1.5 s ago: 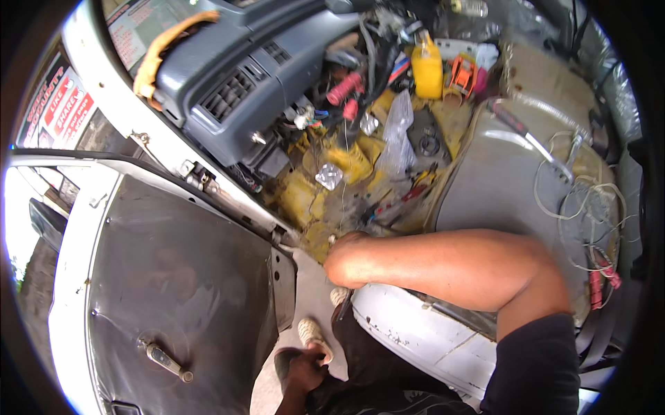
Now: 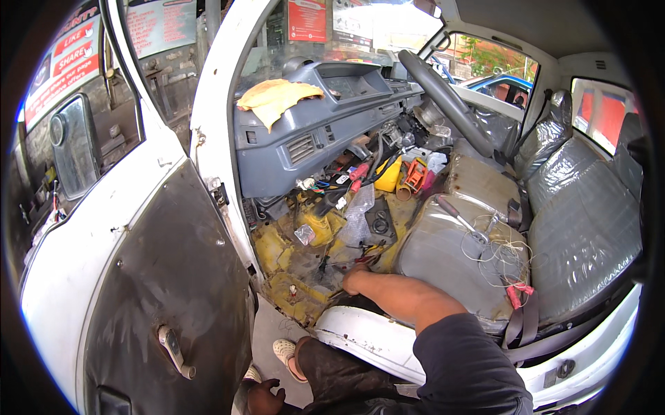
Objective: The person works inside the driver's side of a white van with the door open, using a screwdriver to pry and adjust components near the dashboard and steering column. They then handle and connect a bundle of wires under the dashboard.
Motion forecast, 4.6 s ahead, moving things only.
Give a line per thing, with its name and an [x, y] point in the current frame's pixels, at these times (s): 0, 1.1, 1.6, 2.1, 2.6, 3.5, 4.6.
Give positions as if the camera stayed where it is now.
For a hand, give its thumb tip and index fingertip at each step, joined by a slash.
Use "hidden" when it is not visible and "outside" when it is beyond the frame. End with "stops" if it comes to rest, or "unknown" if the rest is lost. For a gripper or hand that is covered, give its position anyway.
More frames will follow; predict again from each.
right hand: [355, 289]/[354, 286] [442, 119]/[444, 117] [448, 120]/[445, 119] [448, 119]/[449, 114] [447, 120]/[448, 115] [501, 160]/[498, 160] [450, 111]/[438, 106]

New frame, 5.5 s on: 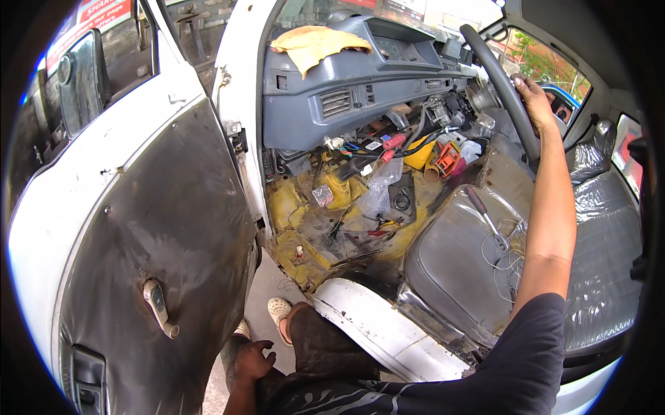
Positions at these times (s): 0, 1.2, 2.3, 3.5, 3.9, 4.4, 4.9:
red-handled screwdriver: [375, 233] [375, 233] [375, 233] [375, 233] [332, 229] [294, 208] [297, 208]
left hand: [274, 355]/[271, 345] [272, 354]/[268, 342] [266, 355]/[263, 342] [269, 348]/[267, 338] [253, 345]/[251, 336] [255, 343]/[253, 335] [259, 341]/[258, 334]
right hand: [513, 81]/[508, 78] [492, 98]/[498, 96] [359, 231]/[362, 229] [376, 223]/[380, 221] [329, 237]/[336, 234] [290, 207]/[295, 210] [293, 209]/[298, 212]

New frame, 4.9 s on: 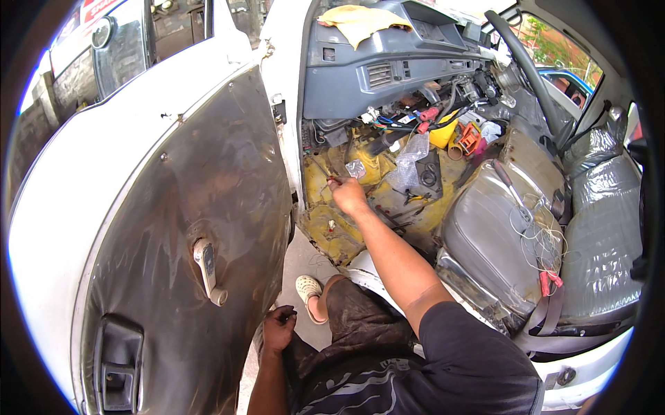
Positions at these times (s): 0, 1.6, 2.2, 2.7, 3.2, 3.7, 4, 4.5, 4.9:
right hand: [329, 180]/[334, 184] [331, 174]/[327, 183] [325, 177]/[329, 182] [324, 177]/[332, 181] [328, 165]/[335, 182] [327, 167]/[341, 185] [329, 171]/[344, 176] [334, 166]/[334, 181] [332, 172]/[346, 175]

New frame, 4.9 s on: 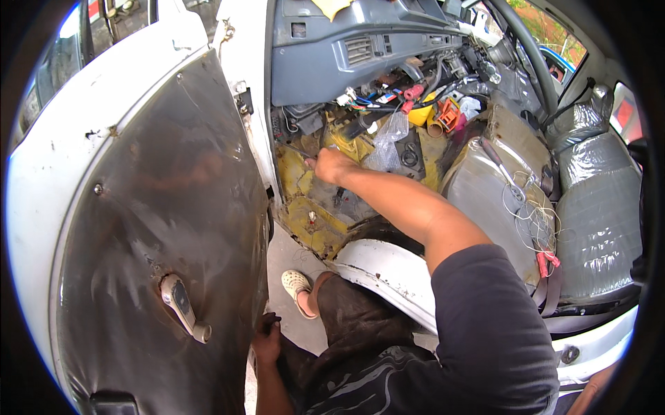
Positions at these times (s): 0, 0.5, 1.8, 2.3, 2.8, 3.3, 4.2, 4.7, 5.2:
left hand: [277, 323]/[273, 314] [305, 291]/[293, 278] [284, 148]/[296, 146] [282, 143]/[292, 150] [286, 149]/[298, 155] [281, 149]/[291, 145] [277, 144]/[291, 154] [285, 145]/[293, 147] [281, 145]/[293, 146]
right hand: [307, 161]/[323, 163] [310, 156]/[314, 168] [317, 158]/[321, 175] [307, 162]/[320, 178] [304, 170]/[310, 181] [304, 159]/[308, 175] [307, 165]/[318, 177] [305, 161]/[314, 178] [308, 161]/[311, 173]

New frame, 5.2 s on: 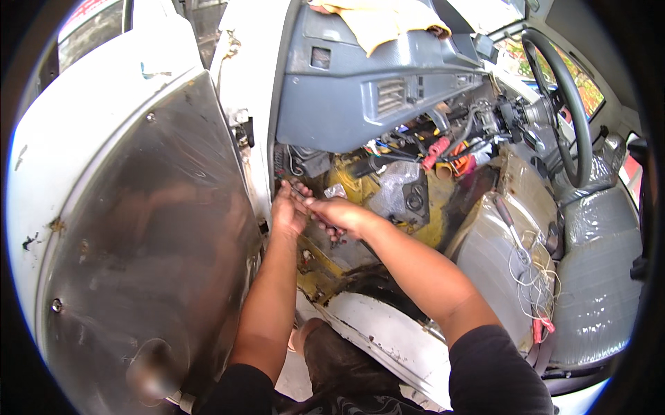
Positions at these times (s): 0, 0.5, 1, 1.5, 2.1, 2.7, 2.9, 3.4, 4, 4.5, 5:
red-handled screwdriver: [310, 209] [315, 203] [318, 212] [311, 207] [315, 207] [318, 202] [320, 211] [319, 205] [320, 199] [319, 204] [319, 205]
left hand: [282, 179]/[295, 181] [288, 184]/[300, 185] [288, 179]/[299, 180] [286, 180]/[298, 181] [289, 181]/[301, 180] [294, 179]/[305, 178] [289, 181]/[303, 181] [301, 183]/[305, 187] [298, 182]/[305, 184] [298, 181]/[300, 183] [291, 190]/[295, 191]
right hand: [309, 204]/[312, 217] [308, 204]/[319, 210] [314, 198]/[314, 212] [308, 217]/[316, 217] [314, 213]/[317, 214] [317, 208]/[323, 211] [315, 205]/[313, 212] [315, 215]/[321, 214] [323, 212]/[329, 203] [319, 218]/[323, 204] [316, 218]/[321, 213]

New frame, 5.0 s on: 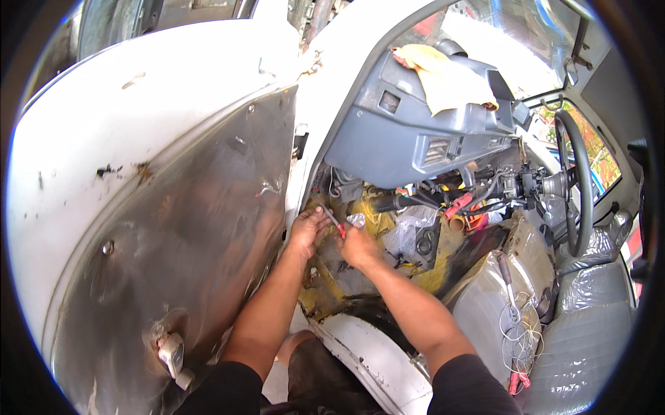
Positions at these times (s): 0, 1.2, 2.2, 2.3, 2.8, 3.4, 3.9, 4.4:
left hand: [319, 208]/[321, 209] [228, 366]/[216, 352] [231, 363]/[220, 351] [230, 363]/[219, 351] [232, 363]/[218, 349] [232, 361]/[221, 348] [231, 363]/[220, 349] [229, 364]/[214, 349]
right hand: [335, 239]/[340, 235] [338, 236]/[343, 225] [342, 228]/[333, 230] [337, 231]/[334, 230] [334, 228]/[329, 233] [343, 220]/[335, 224] [336, 232]/[348, 233] [344, 231]/[346, 228]

